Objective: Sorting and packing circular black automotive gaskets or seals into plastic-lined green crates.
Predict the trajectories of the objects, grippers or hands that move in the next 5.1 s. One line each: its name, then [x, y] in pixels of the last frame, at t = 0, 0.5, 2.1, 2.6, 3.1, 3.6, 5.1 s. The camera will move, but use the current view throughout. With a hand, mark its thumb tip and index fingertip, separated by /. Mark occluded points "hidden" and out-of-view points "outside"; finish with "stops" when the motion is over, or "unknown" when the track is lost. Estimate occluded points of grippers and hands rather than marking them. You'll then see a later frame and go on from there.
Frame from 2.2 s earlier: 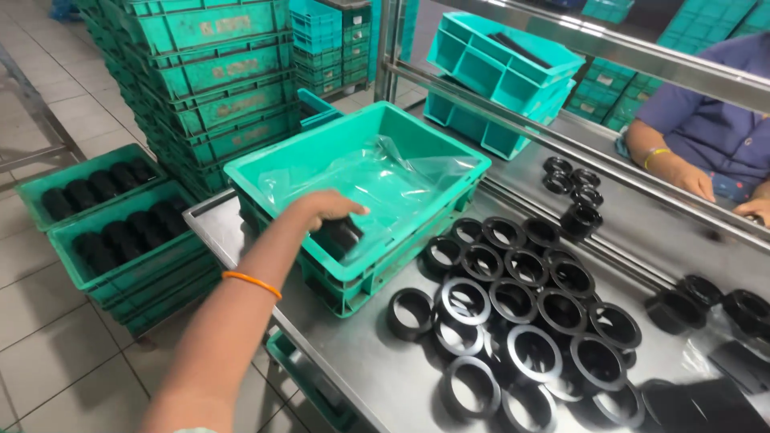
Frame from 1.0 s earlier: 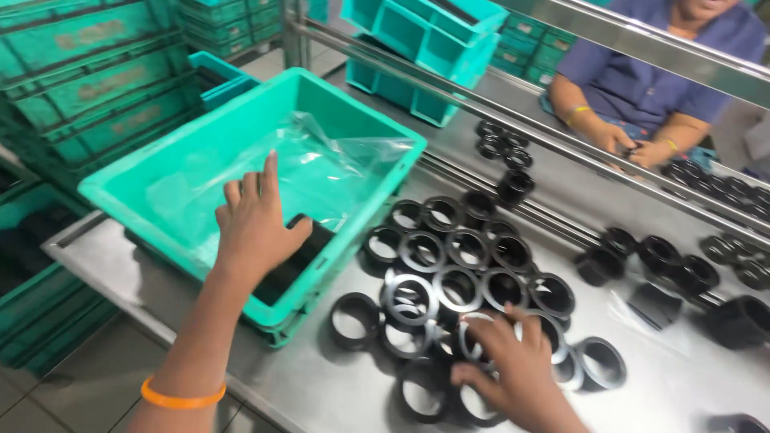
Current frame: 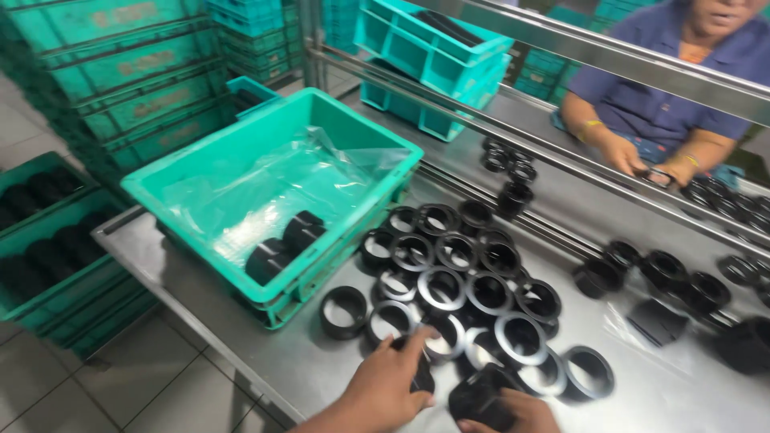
stack of black rings: [413, 367] [228, 235] [238, 238] stops
stack of black rings: [484, 399] [284, 176] [278, 212] stops
stack of black rings: hidden hidden [425, 317] [436, 337] [243, 214] [248, 239] [208, 223]
stack of black rings: hidden hidden [533, 359] [496, 308] [455, 251] [298, 210] [249, 197]
left hand: [423, 403]/[427, 336] [268, 225]/[229, 175] [434, 359]/[457, 294] [462, 341]/[443, 279] [266, 197]/[254, 194] [276, 228]/[248, 210] [444, 314]/[468, 282]
right hand: [467, 424]/[479, 397] [294, 214]/[277, 155] [512, 384]/[530, 372] unknown

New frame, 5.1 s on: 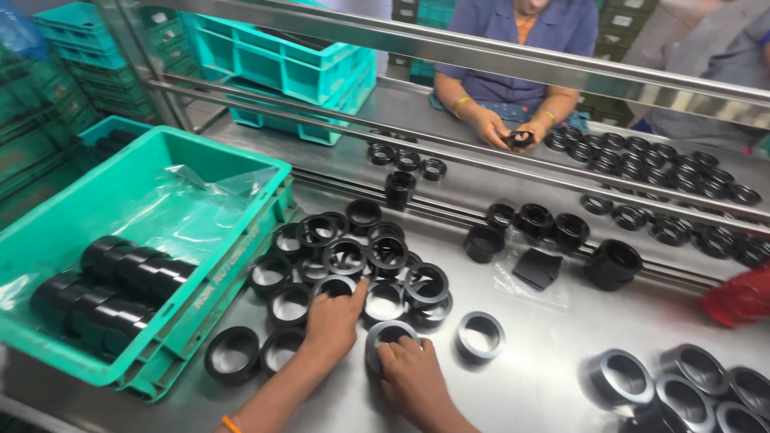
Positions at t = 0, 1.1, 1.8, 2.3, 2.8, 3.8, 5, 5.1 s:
stack of black rings: [333, 292] [245, 261] [205, 253] stops
stack of black rings: [391, 344] [237, 204] [236, 212] stops
stack of black rings: hidden hidden hidden [335, 264] [318, 266] [177, 245] [173, 240] [173, 240]
stack of black rings: hidden hidden [414, 286] [428, 292] [429, 296] [184, 186] [204, 210] [204, 210]
left hand: [347, 317]/[363, 280] [267, 239]/[261, 230] [278, 230]/[255, 175] [349, 274]/[365, 244] [330, 285]/[343, 244] [214, 228]/[211, 206] [344, 272]/[337, 218] [339, 267]/[343, 222]
right hand: [388, 375]/[383, 354] [245, 222]/[213, 207] [395, 295]/[430, 237] [417, 332]/[407, 273] [421, 334]/[400, 278] [194, 209]/[169, 161] [360, 333]/[370, 267] [363, 326]/[368, 271]

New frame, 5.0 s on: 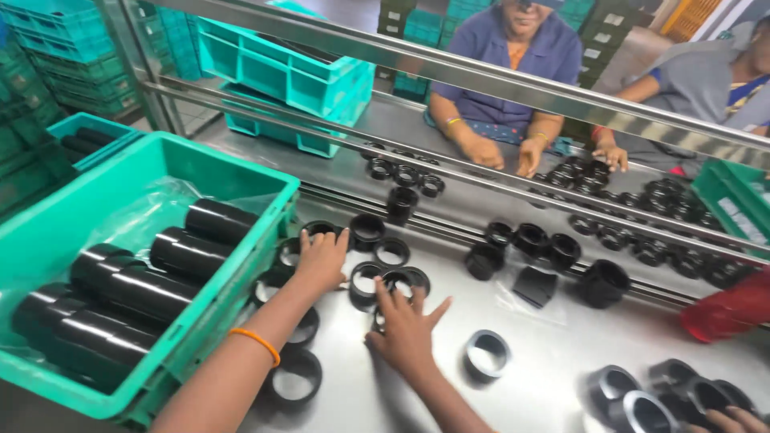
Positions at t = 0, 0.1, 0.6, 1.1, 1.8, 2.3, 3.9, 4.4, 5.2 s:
stack of black rings: [366, 284] [366, 284] [374, 265] [333, 241] [188, 238] [186, 237] [104, 241] stops
stack of black rings: [395, 307] [396, 302] [399, 309] [433, 328] [161, 180] [143, 199] [147, 210] stops
bunch of black rings: [289, 378] [289, 378] [289, 378] [289, 378] hidden hidden [201, 259] [52, 227] [80, 262]
bunch of black rings: hidden hidden hidden hidden hidden hidden [428, 289] [361, 251] [209, 165]
left hand: [349, 283]/[342, 228] [343, 278]/[348, 232] [371, 306]/[399, 268] [348, 249]/[340, 218] [202, 223]/[196, 199] [205, 225]/[186, 204] [207, 249]/[219, 234] [50, 224]/[62, 213] [128, 251]/[85, 253]
right hand: [369, 346]/[381, 278] [373, 339]/[379, 283] [381, 338]/[380, 304] [416, 334]/[423, 289] [186, 200]/[153, 164] [166, 224]/[141, 195] [422, 309]/[420, 291] unknown

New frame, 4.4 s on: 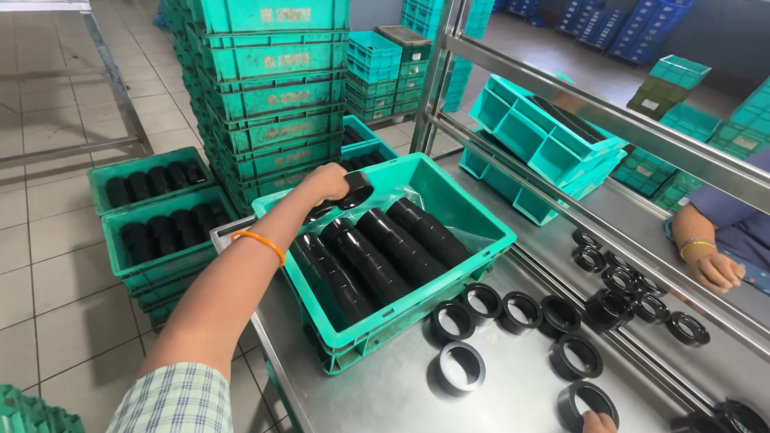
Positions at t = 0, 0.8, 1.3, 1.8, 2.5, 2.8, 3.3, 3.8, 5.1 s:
bunch of black rings: [344, 194] [346, 226] [344, 220] [342, 222] hidden hidden hidden hidden hidden
bunch of black rings: [552, 335] [463, 195] [387, 202] hidden hidden hidden hidden hidden hidden
bunch of black rings: [456, 345] [456, 345] [454, 336] [451, 329] [521, 401] [522, 272] [460, 245] [452, 250] hidden
bunch of black rings: [500, 308] [500, 308] [500, 308] [500, 308] [500, 308] [500, 308] [500, 308] [489, 319] [434, 231]
left hand: [338, 190]/[345, 185] [369, 230]/[340, 218] [364, 231]/[335, 219] [362, 227]/[332, 213] [458, 256]/[435, 223] [455, 272]/[437, 238] [432, 245]/[418, 217] [433, 240]/[415, 221] [432, 252]/[405, 185]

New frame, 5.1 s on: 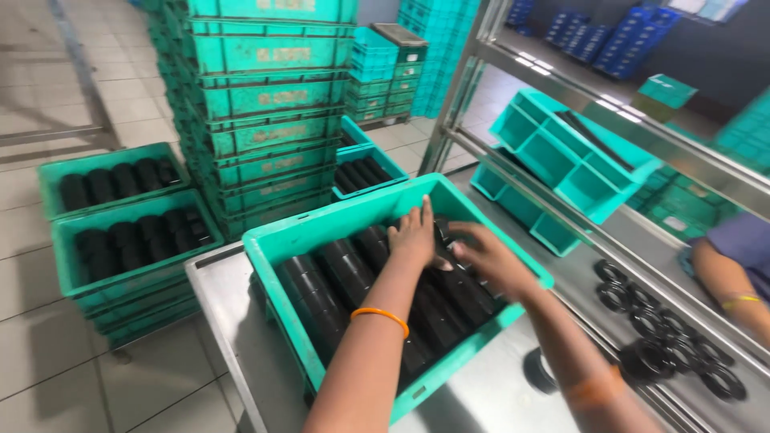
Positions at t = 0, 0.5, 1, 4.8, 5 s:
left hand: [450, 269]/[424, 194] [458, 267]/[441, 221] [618, 402]/[628, 352] outside outside
right hand: [458, 254]/[455, 232] outside outside unknown

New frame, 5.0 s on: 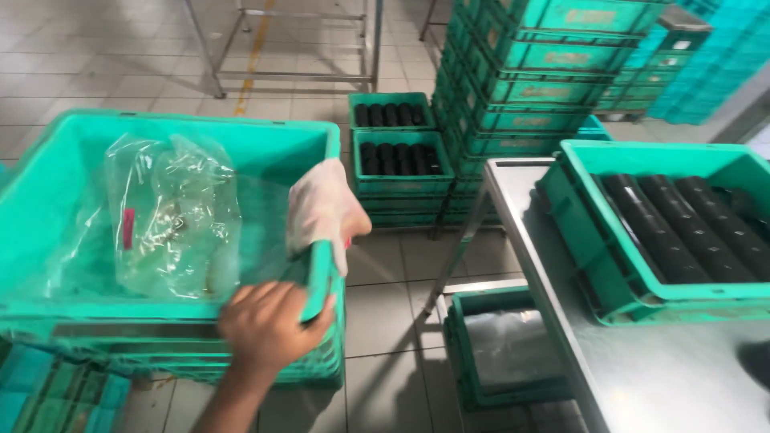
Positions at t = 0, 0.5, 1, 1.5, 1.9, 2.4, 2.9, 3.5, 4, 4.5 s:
green plastic crate: [168, 216] [265, 199] [298, 293] [312, 283] [312, 283] [312, 283] [303, 301] [390, 286] [562, 256] [323, 313]
pale pink cloth: [325, 214] [325, 214] [458, 274] [746, 415] outside outside stops
clear plastic bags: [174, 216] [174, 216] [174, 216] [174, 216] [286, 266] [296, 287] [245, 310] [284, 264] [278, 309] hidden
left hand: [329, 290]/[298, 308] [358, 315]/[325, 334] [516, 392]/[485, 397] [435, 354]/[431, 295] [394, 240]/[395, 238] [363, 312]/[377, 302] [252, 347]/[276, 317] [273, 293]/[285, 264] [245, 352]/[262, 327] [152, 256]/[178, 249]
right hand: [695, 305]/[677, 299] outside [477, 264]/[501, 237] outside outside [494, 354]/[491, 325] [452, 329]/[461, 296] [547, 336]/[546, 264] [646, 418]/[731, 327] outside

